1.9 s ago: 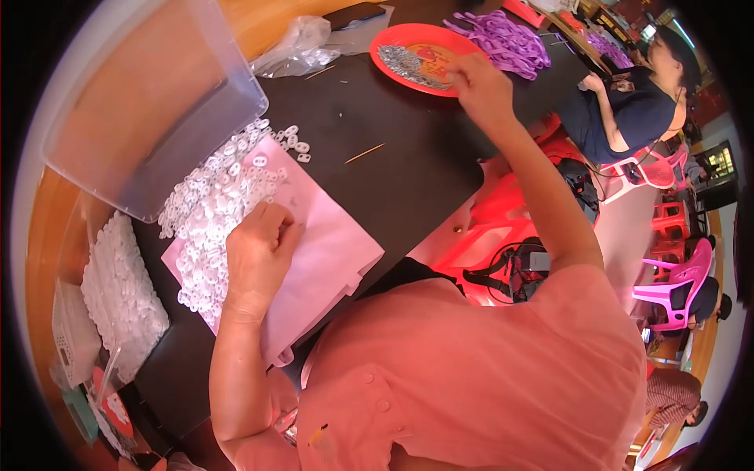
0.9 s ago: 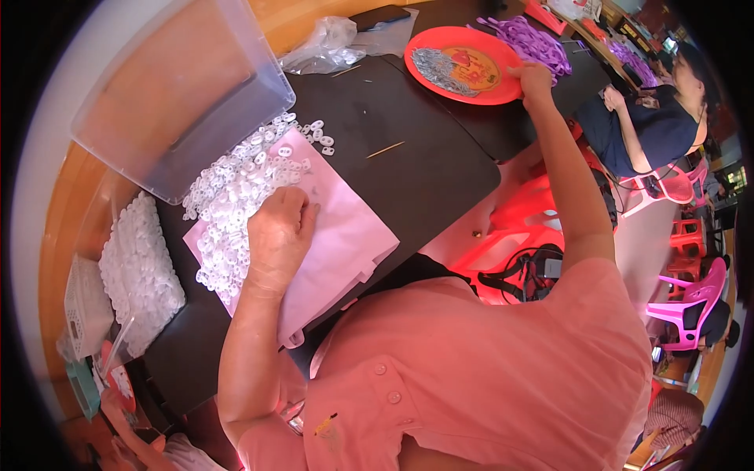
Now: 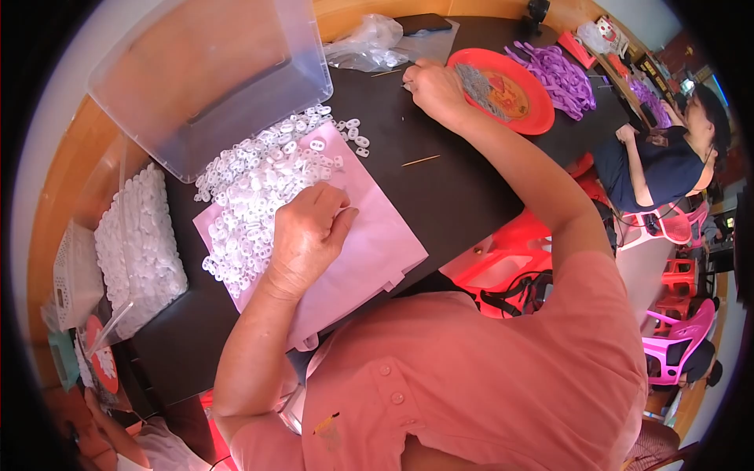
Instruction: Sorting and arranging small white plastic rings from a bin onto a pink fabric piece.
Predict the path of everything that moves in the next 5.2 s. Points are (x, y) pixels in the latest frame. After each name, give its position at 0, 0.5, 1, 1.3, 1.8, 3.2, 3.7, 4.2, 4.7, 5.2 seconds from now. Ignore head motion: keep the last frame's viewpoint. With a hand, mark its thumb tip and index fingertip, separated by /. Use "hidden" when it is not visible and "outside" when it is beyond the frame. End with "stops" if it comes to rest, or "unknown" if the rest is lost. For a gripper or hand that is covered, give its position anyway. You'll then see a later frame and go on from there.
left hand: (348, 211)/(343, 207) (340, 202)/(334, 197) (343, 201)/(336, 199) (341, 200)/(334, 197) (339, 197)/(332, 194) (336, 196)/(331, 193) (337, 196)/(330, 194) (339, 197)/(331, 195) (345, 202)/(339, 200) (447, 281)/(457, 291)
right hand: (416, 87)/(411, 84) (417, 87)/(412, 82) (403, 90)/(405, 85) (405, 88)/(407, 84) (411, 89)/(408, 84) (435, 105)/(425, 99) (438, 107)/(428, 104) (442, 114)/(432, 111) (451, 125)/(443, 124) (469, 174)/(463, 173)

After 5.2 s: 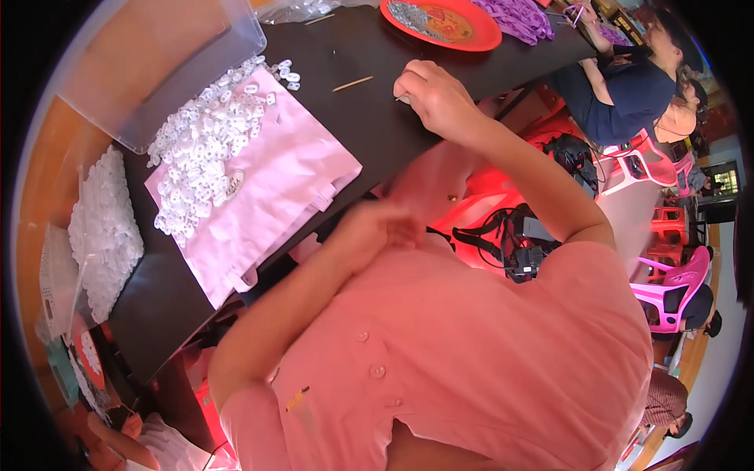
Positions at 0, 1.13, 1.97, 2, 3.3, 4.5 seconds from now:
small white plastic ring: hidden hidden hidden hidden (222, 199) (189, 154)
left hand: (402, 208)/(416, 219) (402, 176)/(432, 197) (197, 148)/(287, 125) (194, 148)/(278, 124) (197, 243)/(188, 240) (197, 165)/(185, 150)
right hand: (412, 96)/(404, 94) (423, 181)/(421, 176) (273, 173)/(266, 170) (267, 168)/(260, 167) (233, 193)/(229, 190) (200, 152)/(196, 149)

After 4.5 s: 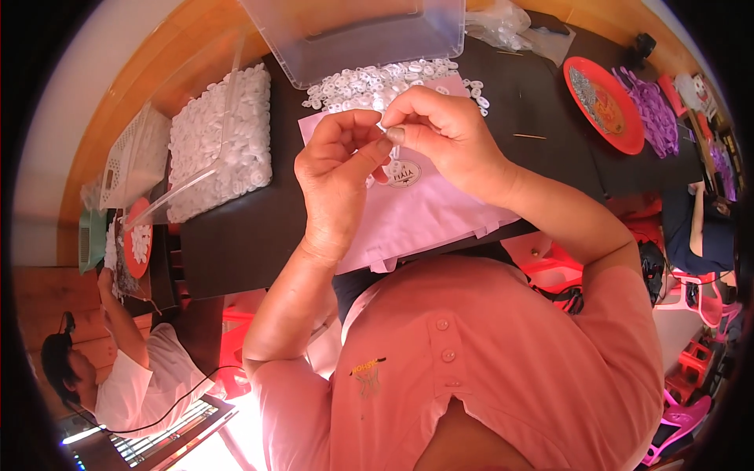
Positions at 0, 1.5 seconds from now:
left hand: (387, 142)/(379, 120) (373, 128)/(375, 123)

